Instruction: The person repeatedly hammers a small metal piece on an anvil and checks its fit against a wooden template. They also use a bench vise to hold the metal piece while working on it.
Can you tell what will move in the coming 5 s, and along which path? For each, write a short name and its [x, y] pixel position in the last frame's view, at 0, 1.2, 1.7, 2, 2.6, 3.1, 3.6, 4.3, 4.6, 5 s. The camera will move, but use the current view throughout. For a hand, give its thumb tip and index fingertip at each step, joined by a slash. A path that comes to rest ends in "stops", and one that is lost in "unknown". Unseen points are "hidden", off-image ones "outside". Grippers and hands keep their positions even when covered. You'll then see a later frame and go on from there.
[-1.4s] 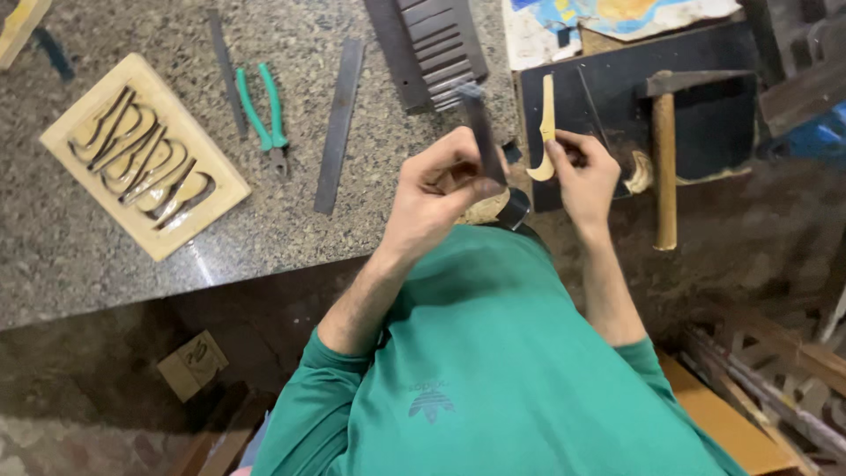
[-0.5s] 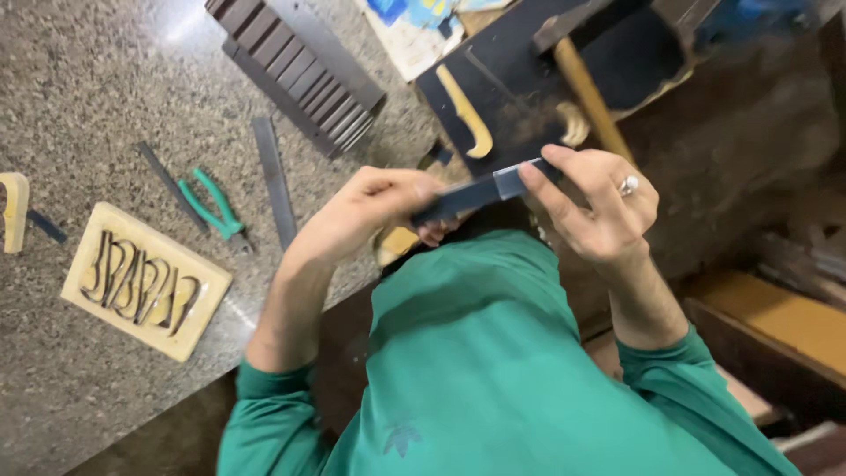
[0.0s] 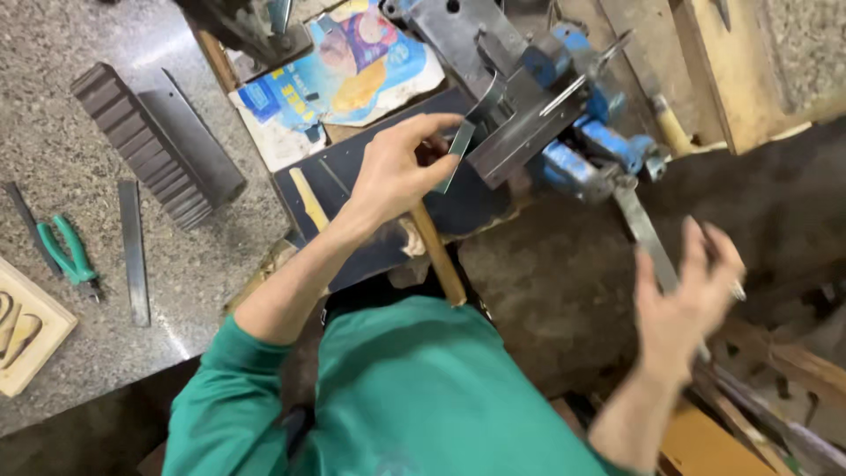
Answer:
bent blue steel strip: [465, 132] [495, 45] [499, 37] [508, 29] [375, 150] [230, 224] [172, 245] [176, 270] [170, 272] [170, 263]
curved wooden template: [311, 201] [311, 201] [311, 201] [311, 201] [311, 201] [311, 201] [269, 220] [285, 256] [294, 252] [283, 250]
long steel vise lever: [652, 245] [658, 285] [667, 282] [661, 280] [623, 276] stops
left hand: [453, 162]/[457, 118] [490, 66]/[497, 27] [493, 62]/[502, 20] [497, 65]/[503, 21] [392, 206]/[377, 169] [224, 251]/[230, 231] [174, 268]/[182, 258] [177, 312]/[185, 288] [167, 310]/[179, 284] [176, 309]/[181, 283]
right hand: [644, 254]/[687, 234] [696, 341]/[713, 343] [694, 337]/[713, 344] [685, 336]/[706, 336] [406, 215]/[399, 176] [229, 213]/[213, 187] [222, 281]/[221, 246] [213, 326]/[213, 291] [212, 323]/[227, 288] [192, 324]/[216, 284]

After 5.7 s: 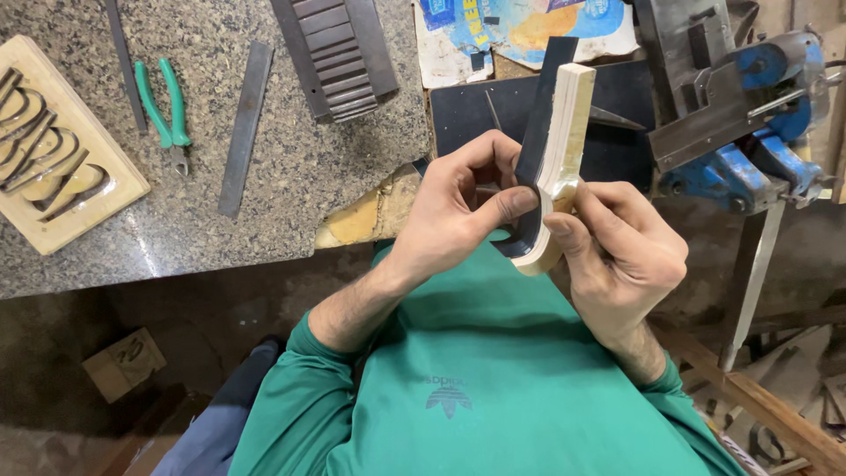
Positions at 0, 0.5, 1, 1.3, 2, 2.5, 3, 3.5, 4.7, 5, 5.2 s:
bent blue steel strip: [531, 152] [527, 151] [532, 156] [548, 164] [548, 172] [539, 173] [479, 130] [421, 152] [336, 78] stops
curved wooden template: [560, 169] [556, 168] [564, 176] [584, 191] [580, 205] [575, 200] [527, 149] [502, 141] stops
flat steel bar: [245, 130] [245, 130] [245, 130] [245, 130] [245, 130] [245, 130] [245, 130] [245, 130] [279, 113] [312, 121] [314, 121]
left hand: [533, 197]/[529, 177] [531, 196]/[527, 176] [534, 204]/[533, 184] [537, 218]/[543, 198] [537, 228]/[545, 200] [533, 221]/[534, 188] [482, 162]/[481, 148] [420, 180]/[432, 172] [235, 131]/[242, 121] [272, 133]/[281, 108] [274, 133]/[282, 111]
right hand: [546, 215]/[569, 182] [547, 212]/[568, 182] [563, 213]/[570, 189] [585, 226]/[593, 196] [571, 248]/[587, 211] [567, 236]/[579, 208] [533, 165]/[534, 154] [442, 202]/[432, 190] [359, 121]/[363, 122] stops

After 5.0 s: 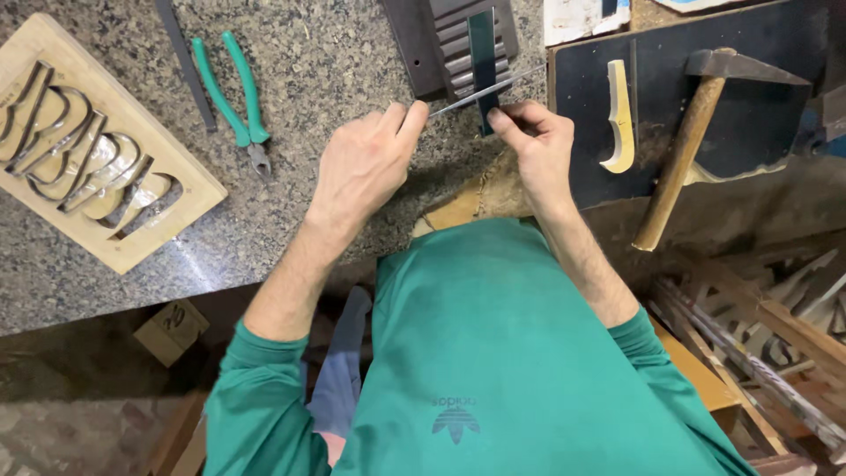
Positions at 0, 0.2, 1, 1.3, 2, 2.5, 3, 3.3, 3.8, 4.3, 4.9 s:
bent blue steel strip: [484, 69] [482, 66] [489, 74] [489, 74] [489, 74] [489, 74] [483, 114] [485, 134] [584, 162] [726, 229] [754, 200]
curved wooden template: [620, 119] [620, 119] [620, 119] [620, 119] [620, 119] [620, 119] [620, 119] [620, 119] [620, 152] [690, 198] [746, 194]
wooden-handled hammer: [685, 148] [685, 148] [685, 148] [698, 147] [603, 166] [705, 169] [748, 178] stops
flat steel bar: [436, 112] [438, 111] [437, 109] [438, 111] [447, 117] [338, 70] [369, 139] stops
left hand: [402, 136]/[417, 107] [401, 133]/[414, 109] [394, 134]/[411, 111] [393, 136]/[411, 112] [411, 129]/[422, 111] [329, 112]/[311, 91] [478, 141]/[468, 123] [486, 138]/[483, 129] [583, 160]/[600, 118] [746, 214]/[755, 150] [750, 246]/[762, 202]
right hand: [494, 115]/[494, 116] [491, 116]/[492, 116] [639, 137]/[679, 127] [684, 150]/[696, 119] [586, 203]/[625, 157] [703, 162]/[729, 134] [537, 157]/[536, 145] [567, 156]/[578, 143] [651, 211]/[657, 184] [726, 278]/[780, 227] [765, 268]/[796, 227]

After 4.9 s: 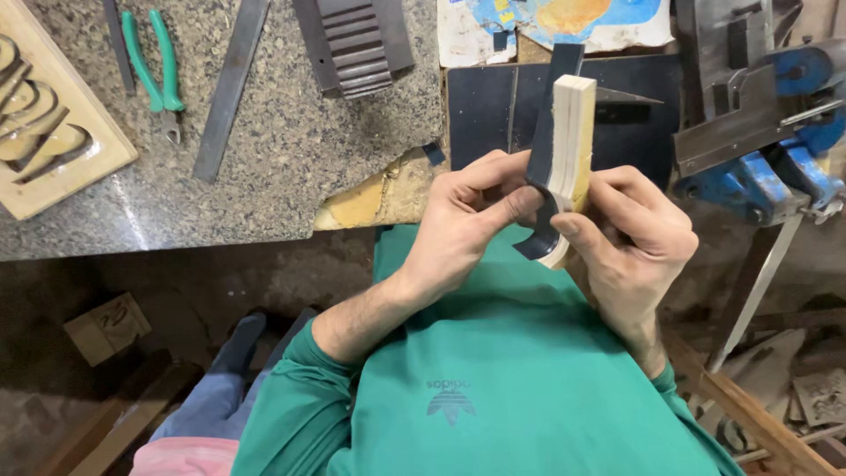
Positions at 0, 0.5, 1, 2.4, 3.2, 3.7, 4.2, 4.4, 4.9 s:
bent blue steel strip: [542, 156] [551, 170] [536, 187] [359, 55] [367, 57] [366, 52] stops
curved wooden template: [568, 172] [595, 188] [572, 185] [439, 70] stops
wooden-handled hammer: [611, 97] [611, 97] [611, 97] [430, 152] [449, 165] [448, 175] [427, 156] [435, 152] [464, 157]
left hand: [537, 195]/[550, 159] [539, 225]/[554, 175] [525, 224]/[538, 180] [362, 81]/[355, 93] [365, 86]/[358, 91] [363, 78]/[353, 90] stops
right hand: [551, 217]/[576, 182] [558, 244]/[590, 195] [547, 246]/[579, 197] [426, 216]/[441, 181] [429, 226]/[452, 198] [436, 222]/[446, 192] [424, 218]/[439, 189] [428, 227]/[439, 196] [431, 217]/[462, 191]

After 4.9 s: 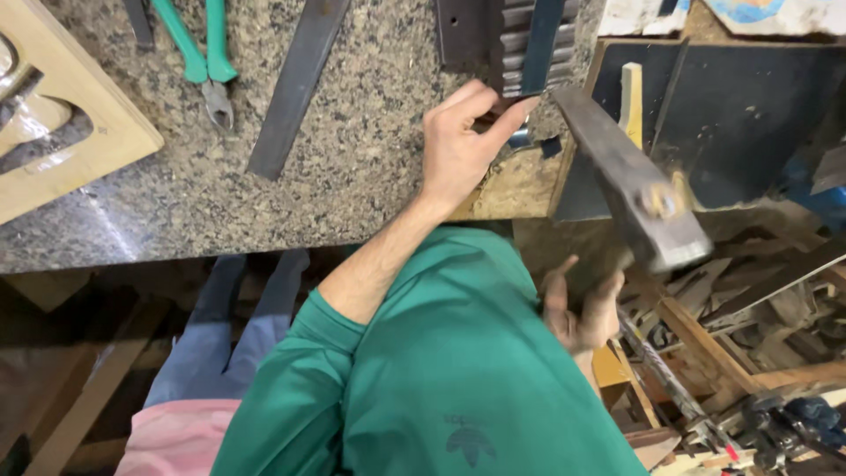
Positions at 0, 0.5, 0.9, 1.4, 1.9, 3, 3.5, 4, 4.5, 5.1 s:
bent blue steel strip: [537, 63] [539, 68] [539, 45] [555, 100] [625, 161] [763, 287] [768, 292] [759, 273] [642, 167] [743, 266]
curved wooden template: [632, 111] [632, 111] [632, 111] [632, 111] [664, 144] [767, 297] [758, 291] [747, 273] [612, 120] [612, 120]
wooden-handled hammer: [628, 231] [618, 253] [587, 199] [713, 167] [619, 186] stops
left hand: [525, 107]/[502, 112] [527, 103]/[504, 112] [523, 101]/[500, 106] [539, 152]/[543, 124] [599, 215]/[596, 182] [711, 339]/[712, 304] [718, 343]/[717, 311] [710, 328]/[709, 295] [625, 214]/[608, 198] [727, 267]/[802, 265]
right hand: [554, 274]/[613, 266] [556, 274]/[604, 273] [546, 262]/[597, 251] [687, 209]/[737, 182] [640, 163]/[660, 145] [688, 347]/[752, 299] [705, 346]/[755, 291] [702, 340]/[751, 296] [620, 179]/[639, 151] [749, 262]/[716, 247]

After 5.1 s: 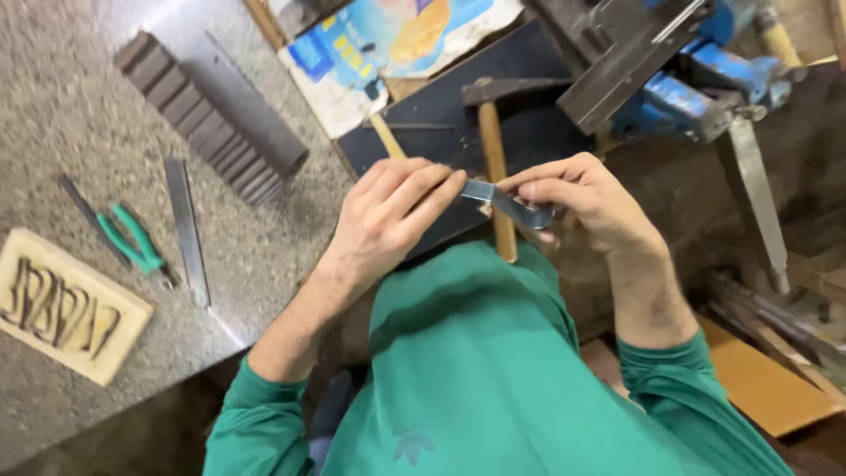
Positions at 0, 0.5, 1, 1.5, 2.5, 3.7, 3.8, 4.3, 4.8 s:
bent blue steel strip: [486, 193] outside outside outside outside outside outside outside outside
long steel vise lever: [759, 201] [717, 219] [716, 248] [700, 241] [684, 243] [694, 231] [699, 232] [699, 224] [718, 214]
left hand: [435, 205]/[461, 172] [564, 35]/outside outside outside [543, 0]/outside outside outside outside outside
right hand: [526, 182]/[499, 186] [723, 255]/[742, 261] [750, 303]/[769, 307] [732, 289]/[749, 292] [721, 291]/[738, 296] [721, 285]/[741, 293] [723, 286]/[743, 289] [726, 278]/[747, 284] [741, 268]/[763, 263]

